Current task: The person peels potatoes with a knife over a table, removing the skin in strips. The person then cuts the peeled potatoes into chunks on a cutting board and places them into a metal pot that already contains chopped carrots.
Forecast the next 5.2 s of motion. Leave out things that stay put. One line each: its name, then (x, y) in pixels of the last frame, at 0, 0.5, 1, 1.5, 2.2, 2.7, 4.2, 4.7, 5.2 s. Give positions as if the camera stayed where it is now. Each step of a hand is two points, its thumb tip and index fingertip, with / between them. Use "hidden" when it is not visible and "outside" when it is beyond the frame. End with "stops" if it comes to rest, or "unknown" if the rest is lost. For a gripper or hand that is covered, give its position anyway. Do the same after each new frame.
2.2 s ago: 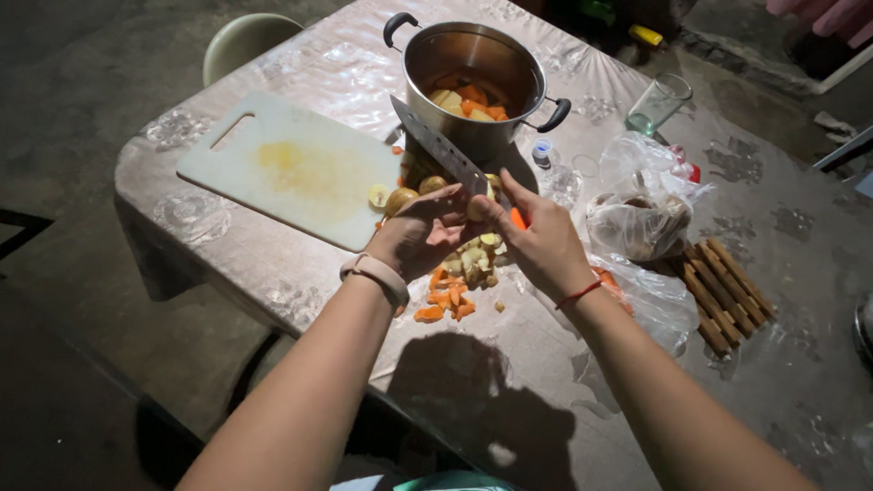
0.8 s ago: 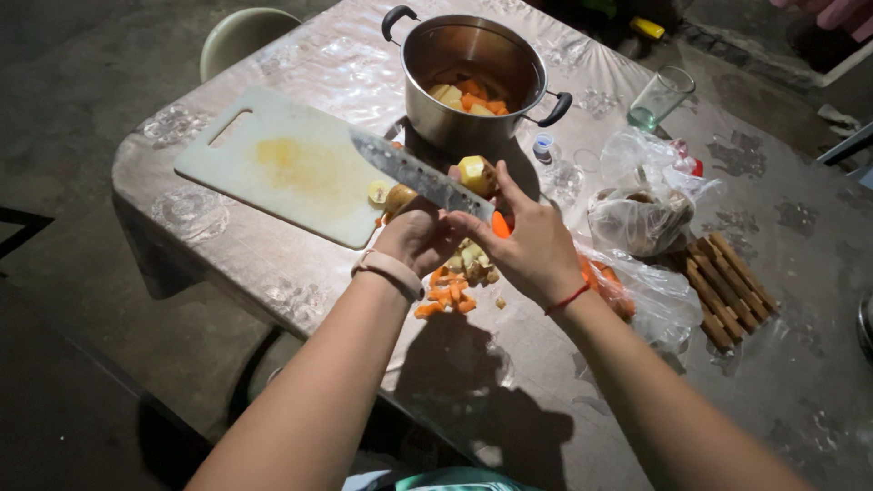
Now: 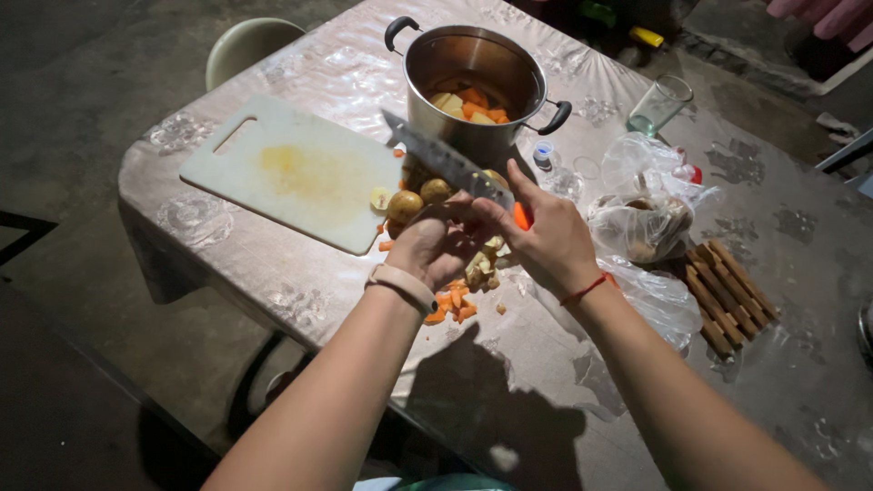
orange-handled kitchen knife: (461, 172) (457, 182) (460, 176) (461, 168) (459, 171) (472, 163) (450, 192) (453, 190) (455, 185)
partly peeled potato: (491, 188) (484, 183) (480, 190) (487, 193) (482, 200) (479, 202) (482, 183) (483, 186) (489, 191)
left hand: (461, 196)/(468, 200) (457, 195)/(467, 193) (459, 191)/(476, 193) (466, 189)/(486, 189) (462, 188)/(486, 186) (467, 207)/(488, 179) (458, 193)/(474, 185) (459, 205)/(469, 195) (467, 208)/(474, 198)
right hand: (477, 205)/(513, 159) (474, 215)/(506, 170) (485, 215)/(499, 178) (486, 203)/(486, 186) (486, 211)/(501, 173) (495, 199)/(483, 182) (460, 224)/(511, 162) (467, 219)/(507, 168) (474, 215)/(504, 162)

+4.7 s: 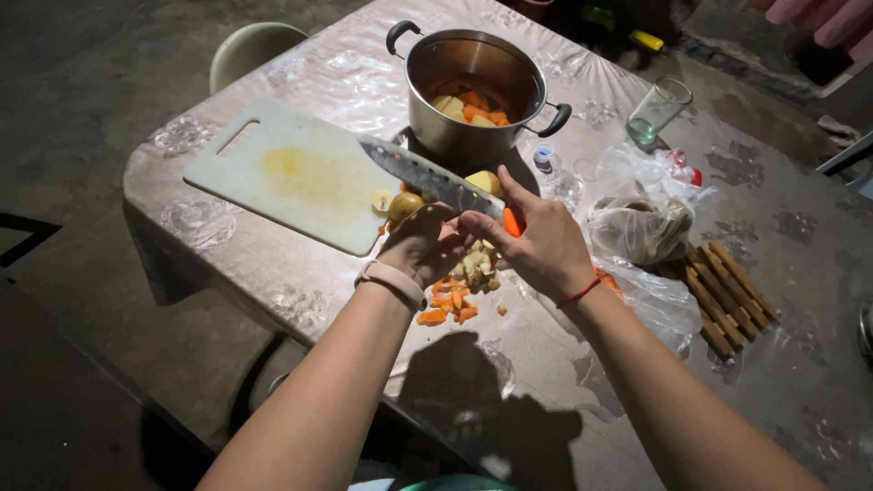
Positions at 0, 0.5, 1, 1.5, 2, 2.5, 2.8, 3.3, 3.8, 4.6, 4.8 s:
orange-handled kitchen knife: (452, 191) (453, 186) (461, 168) (458, 181) (454, 184) (453, 179) (461, 168) (451, 185) (465, 166) (474, 156) (470, 168)
partly peeled potato: (482, 187) (487, 192) (479, 202) (485, 191) (484, 194) (485, 193) (478, 199) (485, 194) (476, 204) (459, 183) (458, 188)
left hand: (458, 206)/(468, 196) (466, 210)/(473, 199) (466, 196)/(487, 189) (472, 204)/(484, 197) (464, 198)/(481, 190) (459, 198)/(475, 190) (457, 196)/(478, 183) (454, 197)/(470, 195) (459, 200)/(483, 185) (446, 177)/(462, 174) (445, 182)/(460, 178)
right hand: (465, 220)/(505, 169) (472, 216)/(502, 164) (491, 208)/(495, 173) (480, 213)/(498, 170) (481, 218)/(497, 171) (479, 214)/(491, 173) (489, 210)/(487, 174) (479, 223)/(490, 171) (492, 206)/(486, 173) (499, 195)/(514, 165) (499, 195)/(504, 175)

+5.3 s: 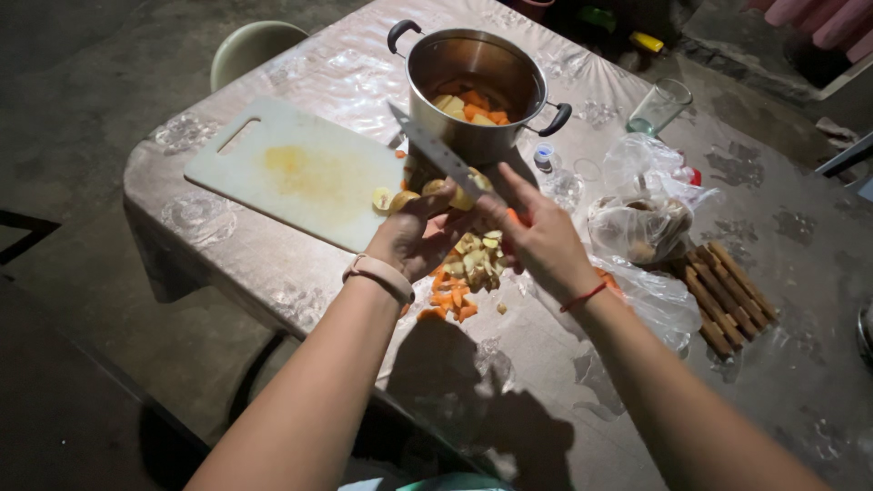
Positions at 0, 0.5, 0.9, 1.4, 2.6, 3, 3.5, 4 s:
orange-handled kitchen knife: (461, 173) (451, 196) (452, 193) (452, 186) (460, 177) (458, 175) (461, 169) (485, 160)
partly peeled potato: (469, 190) (479, 184) (480, 185) (488, 189) (484, 200) (487, 195) (481, 200) (471, 178)
left hand: (447, 187)/(462, 186) (447, 202)/(459, 199) (460, 203)/(470, 200) (468, 208)/(474, 206) (462, 196)/(458, 205) (468, 206)/(483, 191) (467, 196)/(484, 187) (453, 171)/(480, 176)
right hand: (486, 204)/(502, 171) (457, 222)/(499, 158) (463, 221)/(496, 167) (462, 211)/(508, 166) (486, 214)/(499, 173) (489, 216)/(499, 176) (486, 210)/(492, 180) (505, 191)/(505, 177)

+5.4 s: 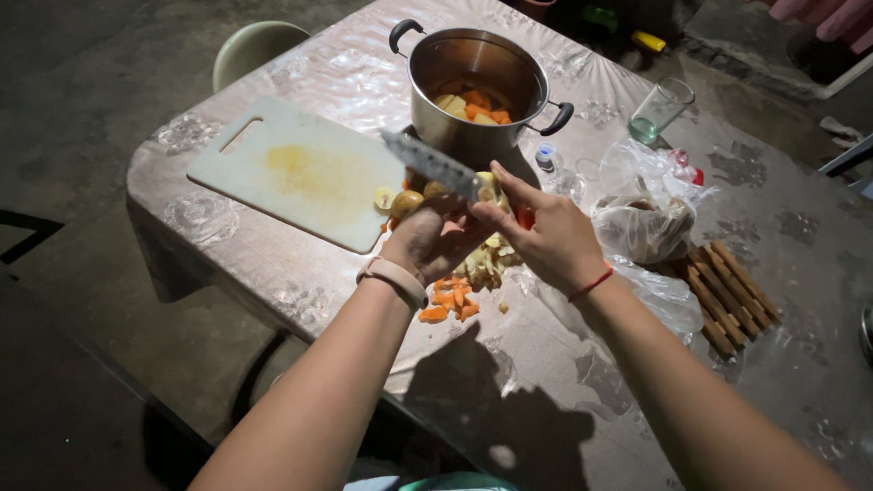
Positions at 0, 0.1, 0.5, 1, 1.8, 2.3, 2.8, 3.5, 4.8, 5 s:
orange-handled kitchen knife: (458, 179) (454, 189) (458, 181) (457, 176) (481, 169) (452, 187) (459, 180) (459, 182) (465, 167) (462, 166)
left hand: (462, 197)/(484, 189) (462, 202)/(481, 190) (472, 203)/(490, 196) (466, 196)/(476, 195) (455, 169)/(478, 177) (452, 190)/(466, 178) (453, 185)/(468, 183) (473, 186)/(490, 188) (471, 179)/(488, 180) (467, 175)/(491, 180)
right hand: (477, 214)/(495, 165) (470, 219)/(507, 162) (473, 211)/(497, 166) (477, 211)/(501, 162) (495, 196)/(514, 169) (466, 218)/(504, 157) (478, 214)/(492, 164) (482, 214)/(511, 157) (498, 205)/(509, 167) (490, 202)/(509, 165)

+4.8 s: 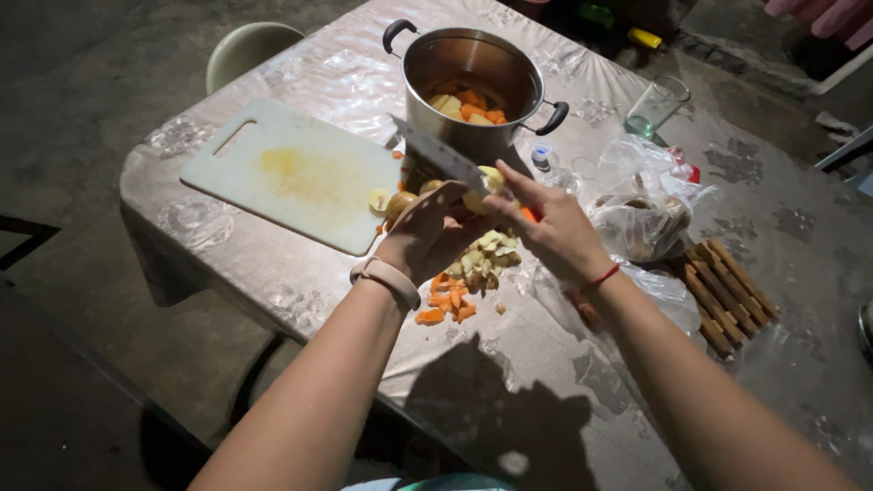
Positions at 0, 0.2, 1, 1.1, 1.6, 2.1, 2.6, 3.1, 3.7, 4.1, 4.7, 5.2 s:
orange-handled kitchen knife: (461, 168) (458, 167) (472, 146) (485, 141) (440, 196) (441, 193) (452, 185) (448, 181) (449, 177) (455, 172) (465, 158) (459, 155)
left hand: (467, 179)/(484, 181) (463, 176)/(487, 181) (469, 183)/(495, 178) (465, 176)/(494, 177) (449, 165)/(470, 169) (456, 181)/(468, 172) (447, 179)/(462, 177) (457, 185)/(475, 183) (461, 186)/(473, 171) (463, 186)/(481, 181) (460, 175)/(483, 172) (468, 178)/(487, 165)
right hand: (495, 206)/(505, 167) (486, 202)/(505, 166) (501, 182)/(489, 167) (512, 176)/(488, 181) (466, 229)/(500, 160) (463, 227)/(500, 159) (472, 219)/(485, 168) (470, 216)/(500, 162) (475, 213)/(509, 152) (477, 208)/(500, 160) (493, 200)/(496, 163) (491, 199)/(495, 158)

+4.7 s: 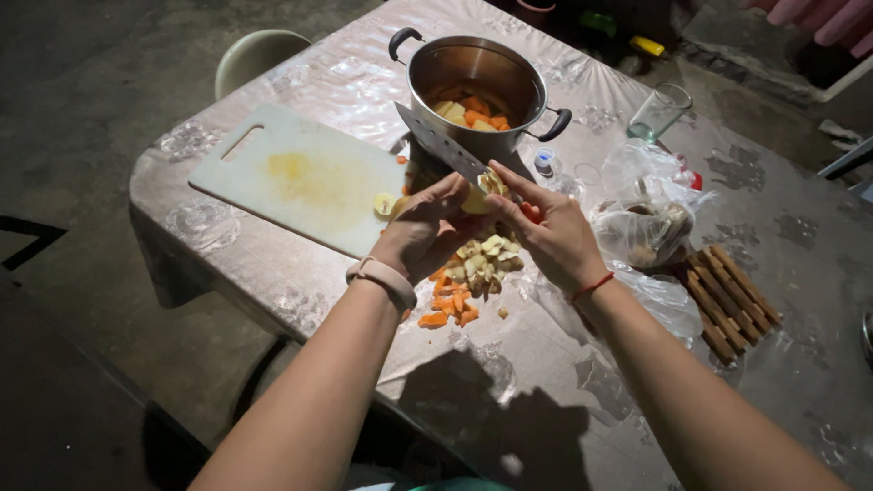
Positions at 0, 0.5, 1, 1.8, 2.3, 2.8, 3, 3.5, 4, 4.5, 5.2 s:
orange-handled kitchen knife: (465, 164) (459, 161) (445, 193) (458, 177) (448, 192) (458, 178) (457, 180) (457, 184) (466, 166) (486, 197) (484, 201)
partly peeled potato: (482, 195) (486, 188) (475, 171) (488, 187) (486, 186) (487, 191) (486, 193) (487, 185) (478, 199) (468, 229) hidden
left hand: (460, 180)/(483, 178) (468, 184)/(487, 170) (445, 183)/(458, 178) (463, 192)/(476, 194) (461, 204)/(476, 198) (466, 197)/(477, 192) (466, 195)/(483, 192) (471, 199)/(483, 163) (464, 225)/(481, 168) (450, 239)/(463, 178) (460, 241)/(499, 172)
right hand: (493, 206)/(496, 169) (491, 205)/(494, 163) (469, 230)/(502, 158) (479, 214)/(502, 160) (472, 226)/(501, 163) (489, 217)/(497, 167) (490, 216)/(496, 170) (485, 221)/(499, 165) (498, 206)/(495, 174) (531, 195)/(544, 173) (522, 200)/(550, 183)

